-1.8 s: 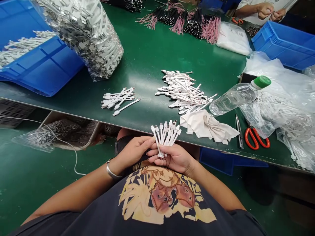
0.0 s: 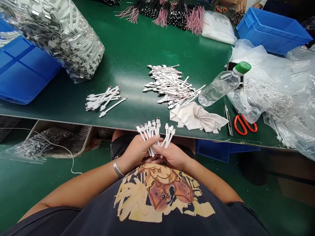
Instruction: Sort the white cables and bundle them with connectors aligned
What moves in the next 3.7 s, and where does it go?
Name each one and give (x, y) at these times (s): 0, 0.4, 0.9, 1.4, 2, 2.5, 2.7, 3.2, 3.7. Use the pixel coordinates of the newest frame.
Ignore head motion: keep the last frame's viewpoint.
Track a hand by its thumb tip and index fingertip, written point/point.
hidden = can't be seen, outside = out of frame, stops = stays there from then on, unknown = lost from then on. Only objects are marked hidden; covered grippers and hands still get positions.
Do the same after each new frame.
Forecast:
left hand: (161, 137)/(162, 139) (162, 139)/(161, 141) (162, 140)/(160, 144) (164, 144)/(163, 146) (165, 144)/(165, 144) (164, 143)/(163, 144) (165, 144)/(164, 144) (164, 142)/(169, 143) (163, 143)/(160, 151)
right hand: (153, 147)/(146, 145) (154, 148)/(147, 149) (153, 150)/(146, 149) (153, 152)/(146, 150) (154, 153)/(146, 145) (154, 152)/(146, 144) (154, 153)/(147, 146) (159, 154)/(147, 148) (155, 155)/(145, 151)

